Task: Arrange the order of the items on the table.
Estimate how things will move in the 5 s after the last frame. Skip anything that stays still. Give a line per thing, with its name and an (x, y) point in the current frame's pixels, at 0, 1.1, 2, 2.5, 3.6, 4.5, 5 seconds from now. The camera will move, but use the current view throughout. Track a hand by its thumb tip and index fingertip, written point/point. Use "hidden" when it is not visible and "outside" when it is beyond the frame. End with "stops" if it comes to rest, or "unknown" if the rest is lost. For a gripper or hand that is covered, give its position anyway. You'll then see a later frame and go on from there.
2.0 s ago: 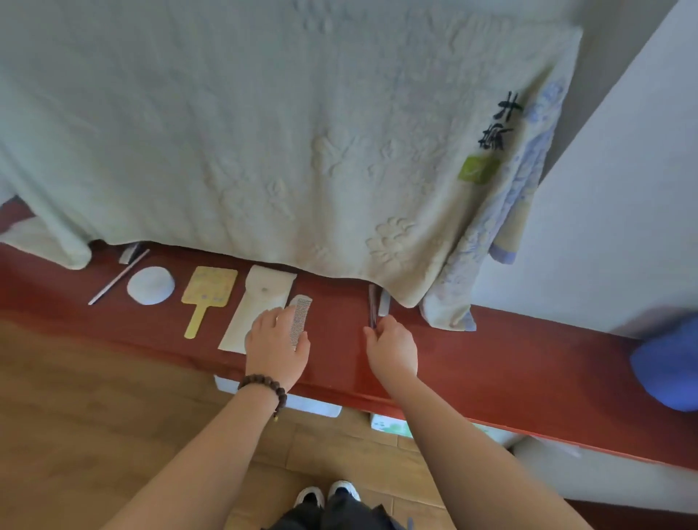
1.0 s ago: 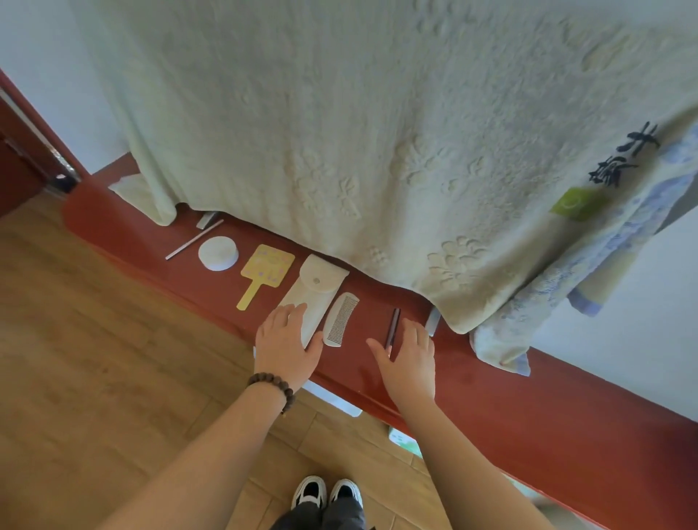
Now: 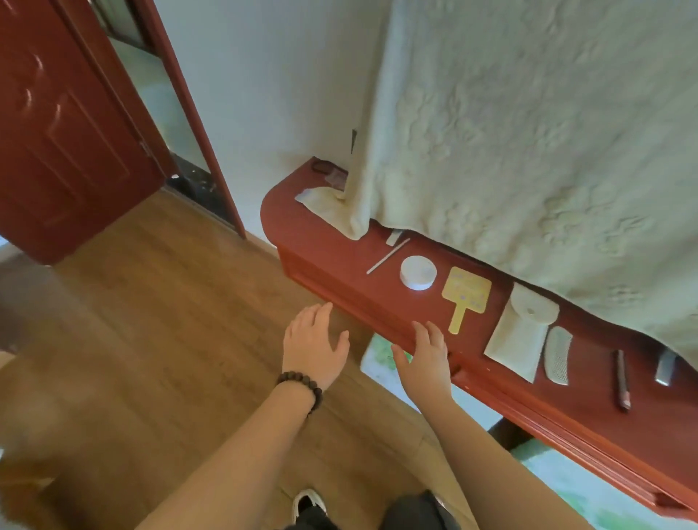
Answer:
thin silver-pink makeup pencil: (387, 257) (394, 248) (390, 224) (378, 244) (381, 257) (395, 244) (395, 244)
small silver-pink pencil cap: hidden hidden hidden (445, 194) (396, 261) stops
left hand: (345, 327)/(328, 301) (398, 261)/(388, 244) (390, 229)/(399, 231) (379, 248)/(382, 249) (380, 259)/(375, 261) (383, 251)/(385, 244) (409, 266)/(405, 230)
right hand: (396, 342)/(416, 320) (438, 281)/(452, 272) (414, 197)/(418, 185) (440, 190)/(440, 184) (386, 264)/(398, 250) (408, 276)/(438, 252) (410, 267)/(434, 251)

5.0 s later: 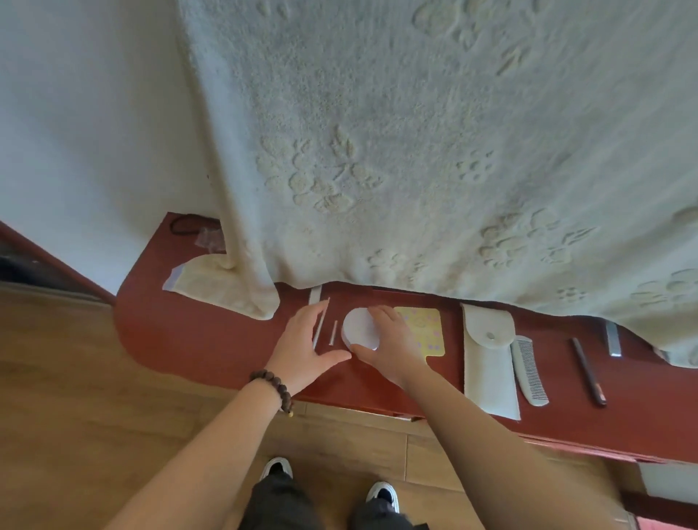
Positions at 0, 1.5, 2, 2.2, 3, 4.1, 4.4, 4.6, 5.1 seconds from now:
cream snap-flap brush pouch: (491, 361) (491, 361) (491, 361) (491, 361) (497, 363) (563, 420) (559, 412) (538, 399) (516, 402)
left hand: (351, 351)/(329, 298) (370, 370)/(356, 319) (366, 363)/(346, 314) (360, 344)/(350, 315) (512, 374)/(471, 339) (600, 411)/(563, 359) (577, 412)/(578, 367) (569, 406)/(568, 357) (549, 394)/(512, 339)
right hand: (350, 342)/(369, 303) (369, 287)/(384, 316) (384, 289)/(386, 312) (435, 306)/(428, 317) (536, 379)/(533, 355) (610, 353)/(585, 341) (620, 275)/(611, 305) (543, 316)/(541, 322) (541, 337)/(550, 322)

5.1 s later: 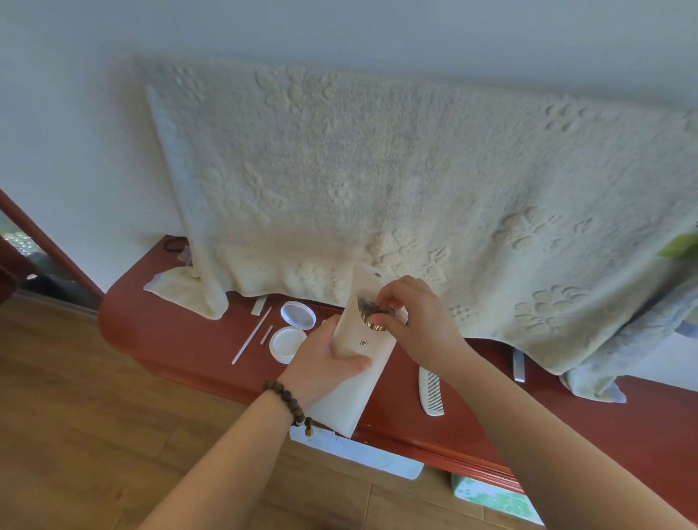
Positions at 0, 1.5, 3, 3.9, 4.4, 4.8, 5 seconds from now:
cream snap-flap brush pouch: (351, 369) (277, 392) (327, 386) (327, 391) (308, 401) (310, 400) (315, 399)
slim makeup brush in clear sleeve: hidden hidden (359, 316) (398, 288) (386, 365) (381, 367) (383, 371)
left hand: (371, 361)/(363, 323) (290, 384)/(279, 362) (343, 381)/(337, 354) (340, 390)/(336, 365) (322, 398)/(315, 374) (326, 398)/(316, 374) (329, 396)/(321, 371)
right hand: (371, 317)/(379, 306) (363, 348)/(374, 343) (361, 309)/(371, 297) (410, 273)/(414, 277) (386, 352)/(389, 350) (376, 351)/(387, 355) (379, 322)/(387, 334)

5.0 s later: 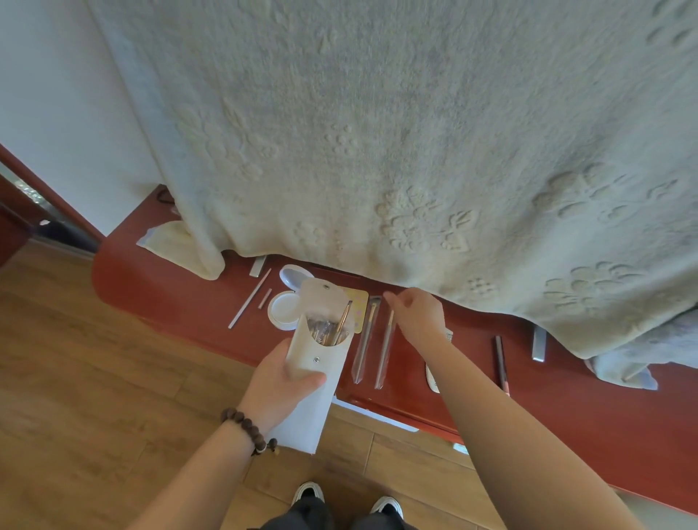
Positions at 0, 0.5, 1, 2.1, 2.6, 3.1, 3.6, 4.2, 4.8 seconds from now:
cream snap-flap brush pouch: (309, 380) (326, 390) (321, 393) (328, 393) (379, 389) (393, 384) (386, 382) (369, 376) (435, 368)
thin gold and gray makeup brush: (342, 319) (374, 310) (403, 345) (399, 341) stops
white comb: (432, 376) (432, 376) (432, 376) (432, 376) (432, 376) (432, 376) (432, 376) (437, 356) (476, 355)
left hand: (326, 375)/(318, 347) (344, 386)/(335, 356) (339, 390)/(329, 362) (347, 395)/(341, 354) (386, 367)/(391, 344) (400, 354)/(409, 347) (395, 350)/(401, 342) (374, 355)/(362, 343) (429, 362)/(418, 328)
right hand: (386, 293)/(395, 306) (381, 292)/(383, 290) (412, 324)/(418, 322) (386, 276)/(368, 293) (408, 306)/(395, 298) (416, 336)/(405, 323) (407, 341)/(392, 324) (426, 362)/(440, 330) (462, 380)/(467, 346)

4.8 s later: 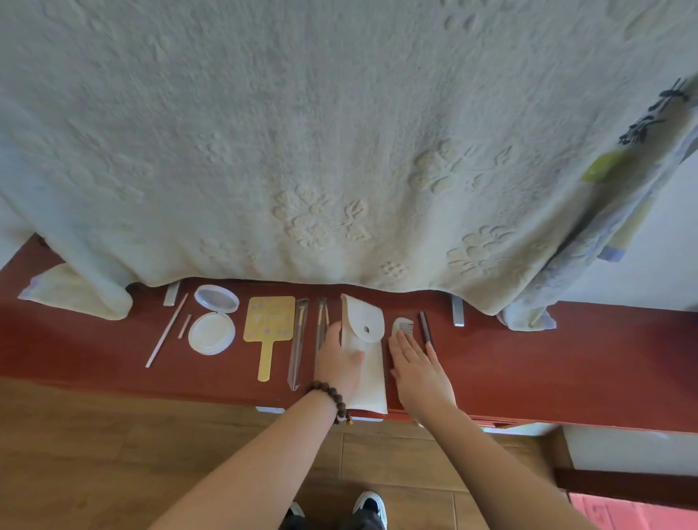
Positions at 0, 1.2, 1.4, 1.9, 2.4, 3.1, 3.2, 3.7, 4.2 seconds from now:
dark eyeliner pen: (425, 333) (429, 337) (428, 330) (493, 341) (522, 324) (507, 313) (510, 313) (492, 354) (457, 348)
short dark eyeliner cap: hidden hidden hidden hidden hidden (435, 346) (432, 343) (424, 352) (421, 350)
left hand: (358, 351)/(344, 321) (380, 348)/(382, 319) (398, 332)/(404, 303) (477, 342)/(475, 330) (519, 352)/(517, 349) (461, 352)/(461, 352) (456, 349)/(458, 350) (446, 355)/(445, 353) (435, 344)/(431, 343)
right hand: (394, 360)/(394, 327) (436, 345)/(441, 345) (438, 341)/(443, 340) (513, 338)/(520, 334) (536, 322)/(527, 314) (527, 307)/(523, 302) (528, 308)/(529, 302) (501, 348)/(507, 338) (468, 347)/(469, 334)

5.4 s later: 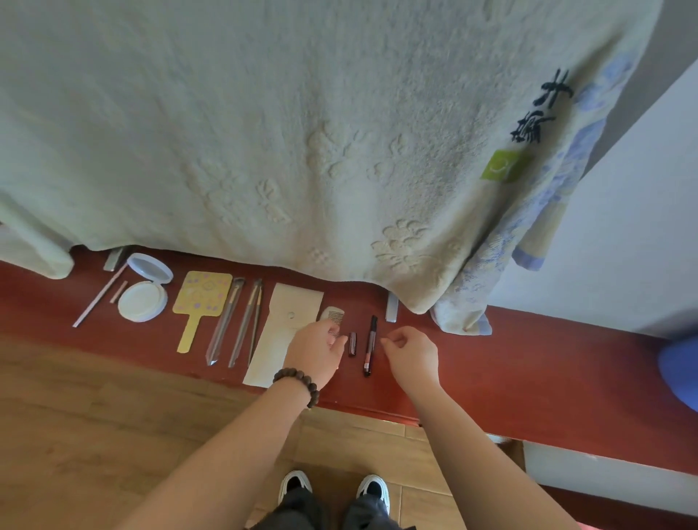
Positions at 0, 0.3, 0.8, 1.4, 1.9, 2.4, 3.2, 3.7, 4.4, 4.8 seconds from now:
left hand: (344, 330)/(336, 319) (313, 346)/(303, 326) (312, 382)/(305, 334) (317, 383)/(306, 332) (321, 388)/(319, 338) (264, 367)/(257, 331) (253, 380)/(250, 334) (254, 377)/(253, 332) (252, 376)/(250, 331) (244, 379)/(246, 331)
right hand: (386, 336)/(388, 335) (372, 352)/(378, 329) (327, 371)/(345, 336) (317, 356)/(334, 329) (321, 359)/(335, 330) (293, 356)/(307, 322) (259, 356)/(272, 317) (258, 357)/(275, 321) stops

